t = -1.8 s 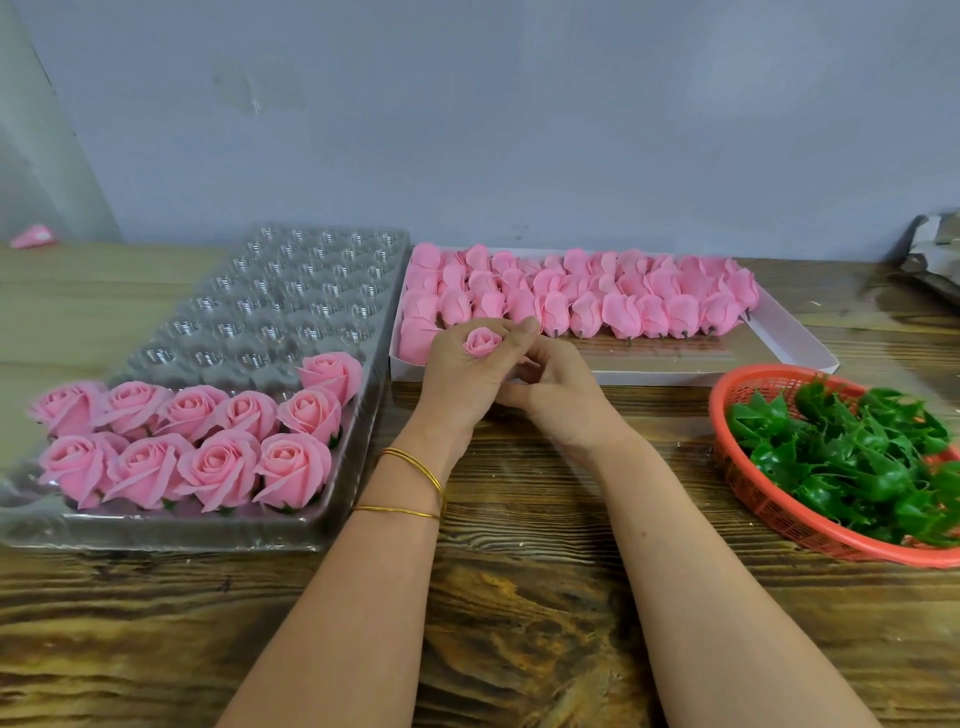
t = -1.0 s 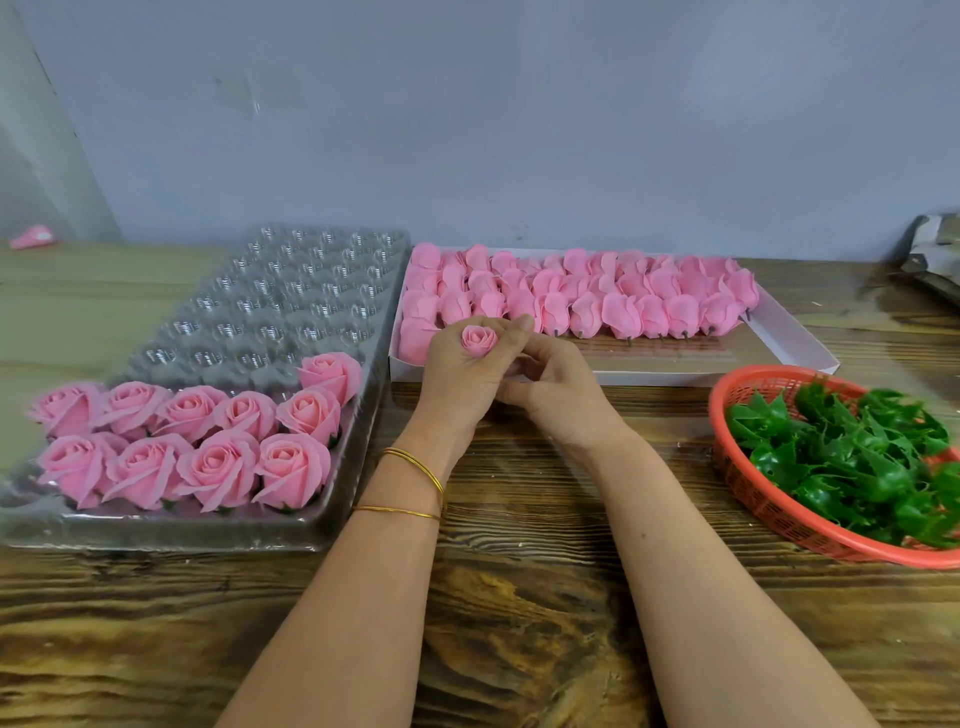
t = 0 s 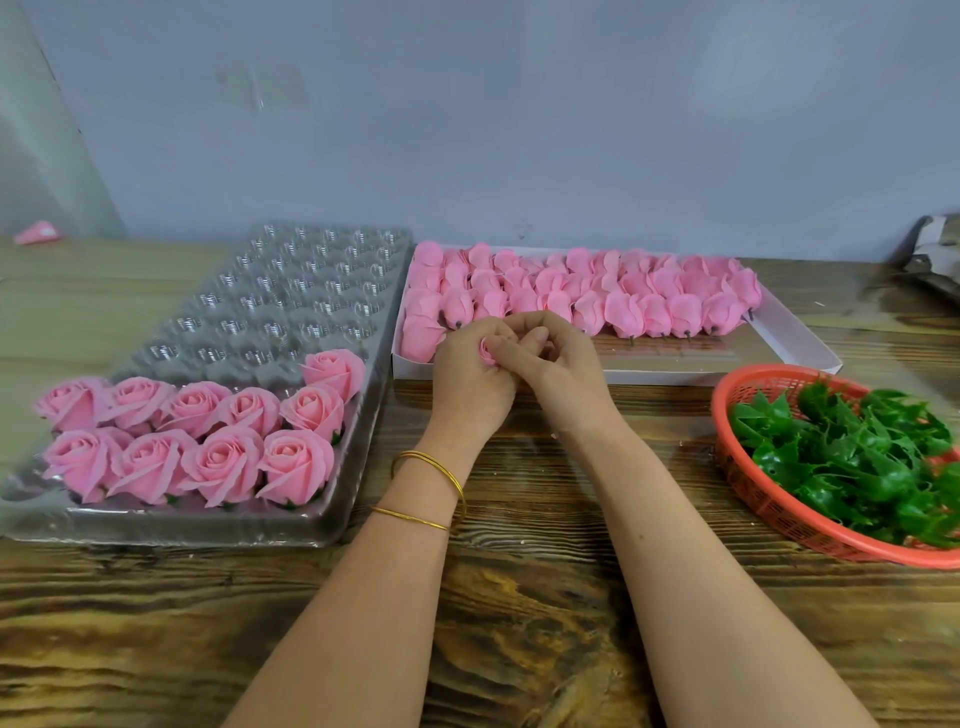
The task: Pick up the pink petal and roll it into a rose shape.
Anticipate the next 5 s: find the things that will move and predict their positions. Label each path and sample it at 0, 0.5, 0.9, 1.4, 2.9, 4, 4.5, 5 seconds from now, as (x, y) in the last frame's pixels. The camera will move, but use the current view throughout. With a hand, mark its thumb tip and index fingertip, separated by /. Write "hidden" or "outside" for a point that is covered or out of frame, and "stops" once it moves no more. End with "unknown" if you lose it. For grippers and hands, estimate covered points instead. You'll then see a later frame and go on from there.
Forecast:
pink rolled-petal rose bud: (487, 351) (479, 340) (471, 336) (482, 337) (485, 340) (490, 344) (478, 334) (480, 334)
left hand: (539, 330)/(526, 359) (519, 311)/(502, 352) (512, 301)/(508, 340) (536, 332)/(513, 326) (521, 327)/(512, 326) (522, 329)/(518, 328) (518, 318)/(505, 316) (527, 323)/(511, 318)
right hand: (488, 346)/(497, 333) (512, 342)/(502, 343) (473, 398)/(486, 336) (488, 387)/(498, 320) (509, 330)/(509, 317) (508, 326)/(497, 330) (481, 399)/(488, 358) (484, 390)/(478, 361)

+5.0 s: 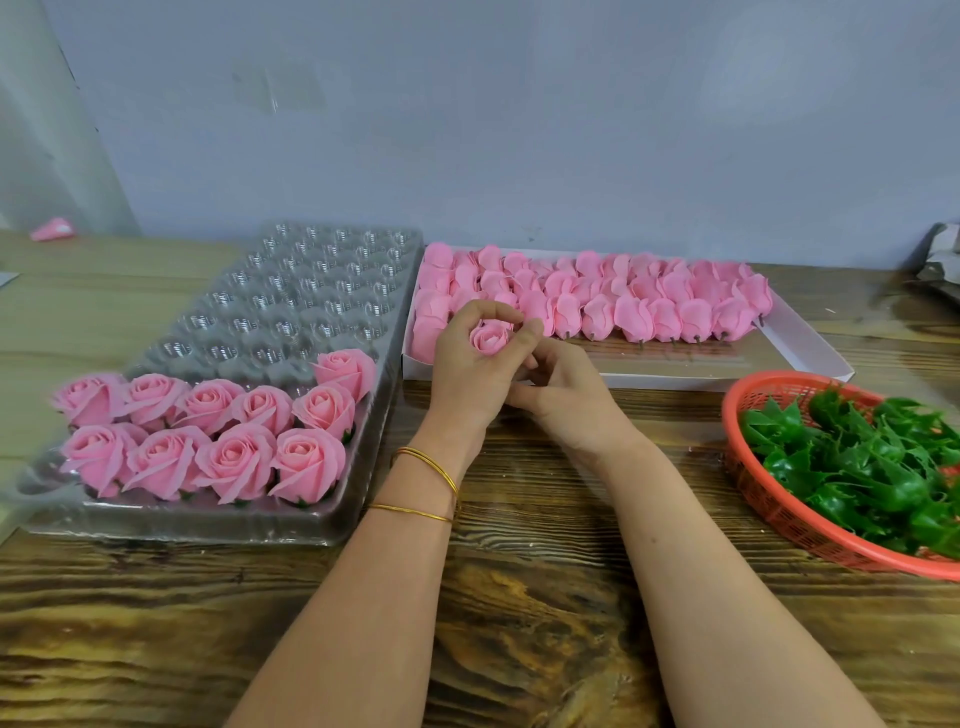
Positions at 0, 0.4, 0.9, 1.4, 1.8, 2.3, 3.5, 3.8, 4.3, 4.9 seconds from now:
pink rolled-petal rose bud: (490, 336) (488, 335) (488, 338) (483, 337) (486, 339) (491, 340) (501, 357) (489, 342) (473, 335) (474, 331)
left hand: (538, 326)/(522, 321) (527, 319)/(522, 317) (540, 324)/(520, 316) (530, 317)/(523, 319) (543, 327)/(525, 322) (528, 325)/(524, 321) (545, 339)/(541, 331) (519, 325)/(527, 319) (507, 302)/(510, 305) (517, 307)/(513, 298)
right hand: (493, 392)/(488, 363) (489, 402)/(500, 372) (490, 392)/(492, 373) (484, 401)/(488, 358) (493, 392)/(482, 341) (521, 347)/(512, 344) (496, 349)/(506, 348) (511, 338)/(498, 342) (488, 382)/(473, 349) (485, 381)/(477, 343)

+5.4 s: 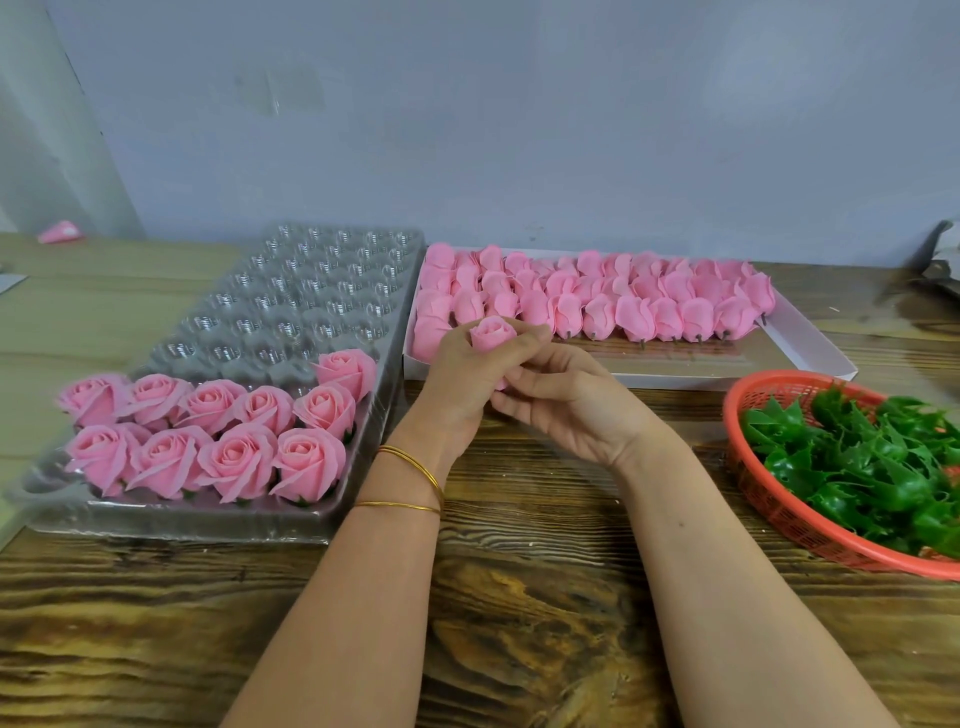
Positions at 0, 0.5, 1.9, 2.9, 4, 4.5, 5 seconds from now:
left hand: (546, 337)/(547, 334) (529, 316)/(530, 329) (526, 308)/(519, 338) (530, 313)/(529, 342) (526, 303)/(525, 344) (538, 321)/(540, 340) (523, 294)/(524, 356)
right hand: (505, 375)/(478, 332) (516, 366)/(493, 344) (504, 388)/(499, 347) (493, 401)/(484, 351) (489, 392)/(491, 348) (496, 385)/(485, 338) (490, 398)/(498, 359)

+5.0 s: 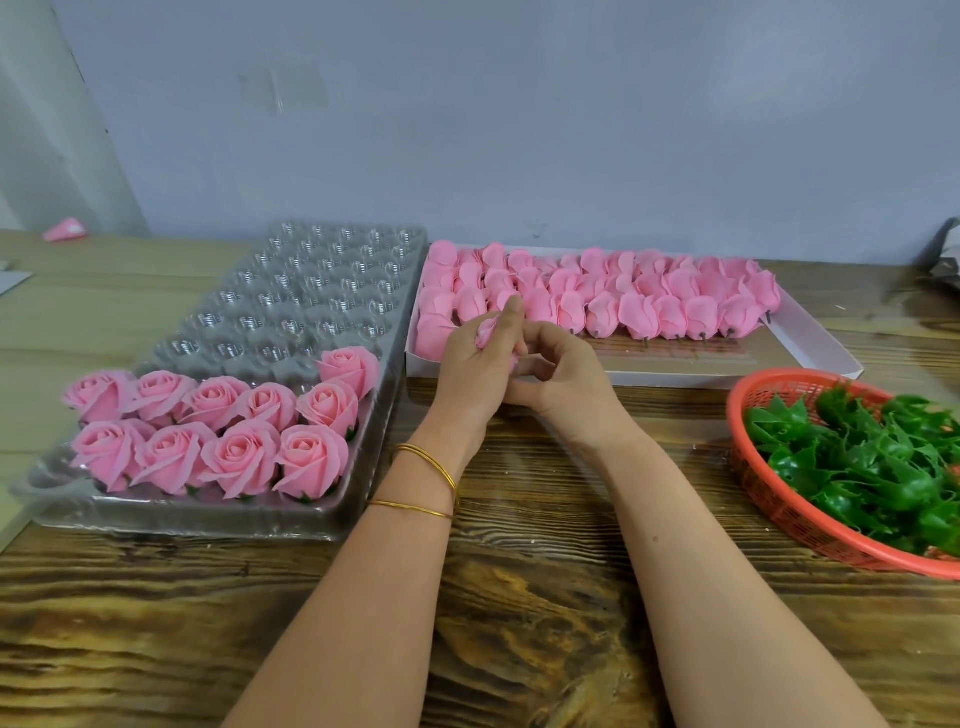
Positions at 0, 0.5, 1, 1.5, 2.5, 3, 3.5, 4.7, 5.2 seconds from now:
pink rolled-petal rose bud: (487, 332) (493, 333) (504, 344) (506, 352) (504, 344) (492, 334) stops
left hand: (526, 291)/(527, 353) (545, 317)/(545, 334) (542, 324)/(528, 356) (553, 336)/(561, 336) (538, 326)/(538, 357) (533, 315)/(526, 340) (539, 316)/(535, 335) (555, 321)/(550, 341) (534, 306)/(538, 352)
right hand: (493, 396)/(500, 357) (500, 385)/(486, 339) (521, 327)/(525, 331) (506, 340)/(510, 339) (529, 320)/(514, 344) (507, 397)/(503, 349) (499, 384)/(496, 341) (503, 392)/(489, 345) (495, 394)/(495, 347)

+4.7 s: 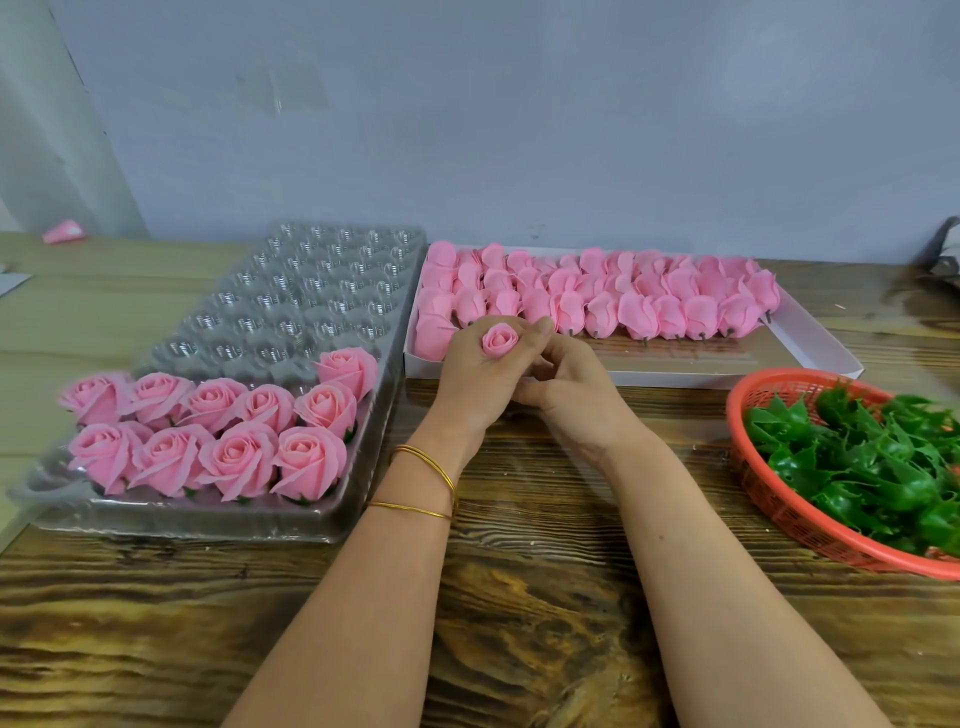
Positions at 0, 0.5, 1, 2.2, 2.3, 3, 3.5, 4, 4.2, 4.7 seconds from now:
left hand: (554, 321)/(548, 341) (532, 306)/(537, 352) (548, 313)/(553, 335) (536, 310)/(544, 352) (534, 306)/(546, 349) (545, 316)/(552, 341) (534, 303)/(547, 347) (546, 316)/(552, 332) (529, 314)/(530, 340) (547, 331)/(541, 361)
right hand: (502, 392)/(488, 346) (494, 394)/(494, 347) (497, 387)/(483, 342) (492, 394)/(485, 343) (492, 393)/(487, 344) (502, 390)/(483, 353) (493, 393)/(491, 346) (499, 395)/(480, 353) (519, 369)/(503, 348) (505, 349)/(519, 336)

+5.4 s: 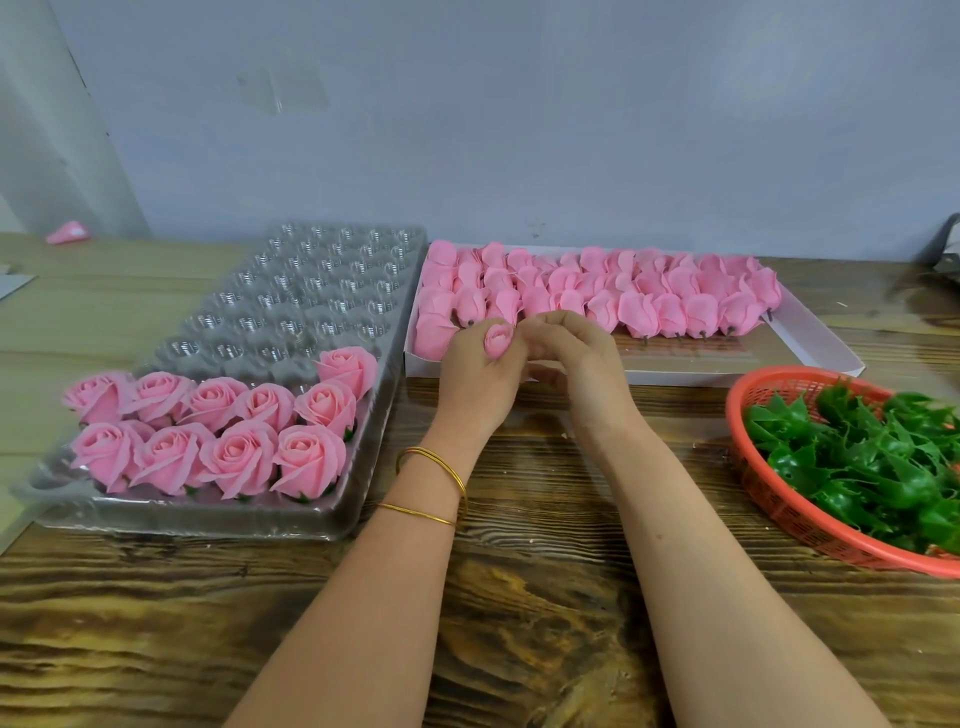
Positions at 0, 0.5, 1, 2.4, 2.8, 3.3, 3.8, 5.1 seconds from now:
pink rolled-petal rose bud: (498, 341) (487, 331) (496, 333) (484, 326) (488, 329) (503, 340) (507, 350) (492, 333)
left hand: (528, 317)/(523, 357) (523, 306)/(525, 336) (544, 319)/(549, 341) (524, 307)/(530, 332) (531, 315)/(531, 331) (539, 327)/(532, 344) (549, 341)/(553, 338) (537, 315)/(523, 330)
right hand: (523, 333)/(516, 337) (489, 394)/(497, 350) (496, 388)/(482, 343) (484, 384)/(495, 353) (498, 384)/(487, 357) (515, 322)/(518, 332) (511, 335)/(514, 334) (494, 394)/(501, 345)

